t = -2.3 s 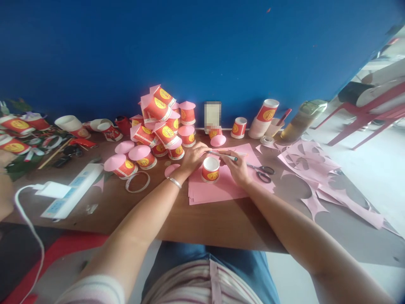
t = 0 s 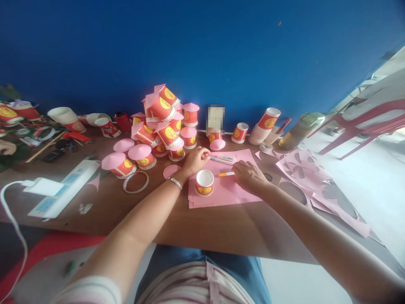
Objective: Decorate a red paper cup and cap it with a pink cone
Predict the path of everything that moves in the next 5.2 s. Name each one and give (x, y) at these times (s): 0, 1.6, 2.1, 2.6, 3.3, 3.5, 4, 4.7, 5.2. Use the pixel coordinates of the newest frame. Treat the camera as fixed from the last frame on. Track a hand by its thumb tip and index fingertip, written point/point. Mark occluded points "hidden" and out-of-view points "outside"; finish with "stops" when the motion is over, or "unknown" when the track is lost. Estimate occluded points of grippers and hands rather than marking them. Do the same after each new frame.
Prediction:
white marker with yellow end: (230, 173) (231, 163) (231, 164) (231, 164) (236, 165) (227, 169) (232, 161) (239, 172) (245, 178)
yellow marker cap: (222, 175) (225, 159) (224, 160) (224, 160) (229, 159) (217, 161) (210, 158) (213, 168) (213, 168)
red cup with pink cone roof: (125, 149) (118, 137) (113, 135) (121, 137) stops
left hand: (208, 157)/(209, 155) (128, 144)/(102, 126) (120, 139)/(100, 125) (126, 142)/(107, 128) (207, 160)/(206, 150) (222, 165)/(223, 158) (210, 159)/(211, 159) (207, 194)/(214, 167) (205, 168)/(210, 170)
right hand: (236, 172)/(234, 176) (234, 168)/(231, 166) (234, 169)/(230, 168) (233, 169)/(230, 167) (235, 166)/(231, 167) (228, 171)/(224, 172) (233, 167)/(229, 161) (231, 170)/(229, 168) (234, 172)/(234, 174)

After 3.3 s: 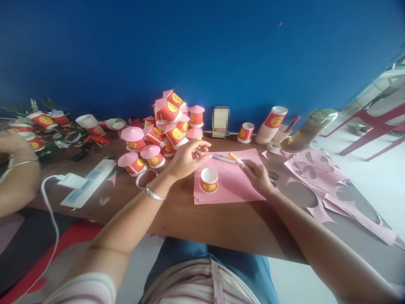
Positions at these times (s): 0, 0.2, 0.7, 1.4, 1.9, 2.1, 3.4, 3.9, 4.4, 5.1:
red paper cup: (209, 181) (209, 181) (209, 181) (208, 181) (207, 175) (207, 173) (208, 173) (212, 170) (207, 167) (214, 165)
white marker with yellow end: (240, 163) (232, 167) (237, 159) (243, 170) (249, 176) (244, 171) (223, 192) (225, 191) (228, 198) (243, 192)
yellow marker cap: (233, 157) (221, 159) (215, 157) (217, 166) (217, 166) (217, 166) hidden hidden hidden hidden
left hand: (211, 157)/(210, 148) (225, 163)/(227, 156) (215, 157)/(216, 158) (210, 190)/(218, 165) (209, 165)/(215, 168) (207, 163)/(214, 166) (211, 167)/(212, 162) (210, 170)/(215, 170) (209, 166)/(211, 167) (216, 163)/(216, 163)
right hand: (239, 164)/(236, 165) (232, 169)/(229, 170) (237, 165)/(234, 160) (236, 168)/(234, 166) (238, 169)/(238, 172) (236, 174)/(232, 166) (215, 191)/(211, 183) (220, 186)/(211, 182) (216, 194)/(210, 183) (225, 183)/(226, 186)

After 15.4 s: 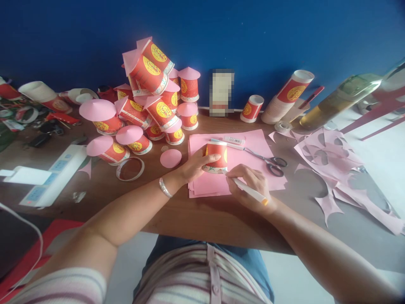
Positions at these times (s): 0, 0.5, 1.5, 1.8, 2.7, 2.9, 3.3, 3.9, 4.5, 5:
left hand: (221, 155)/(221, 156) (222, 156)/(221, 156) (223, 156)/(222, 156) (223, 157)/(222, 156) (224, 159)/(223, 156) (224, 159)/(223, 156) (224, 158)/(222, 155) (217, 151)/(220, 147) stops

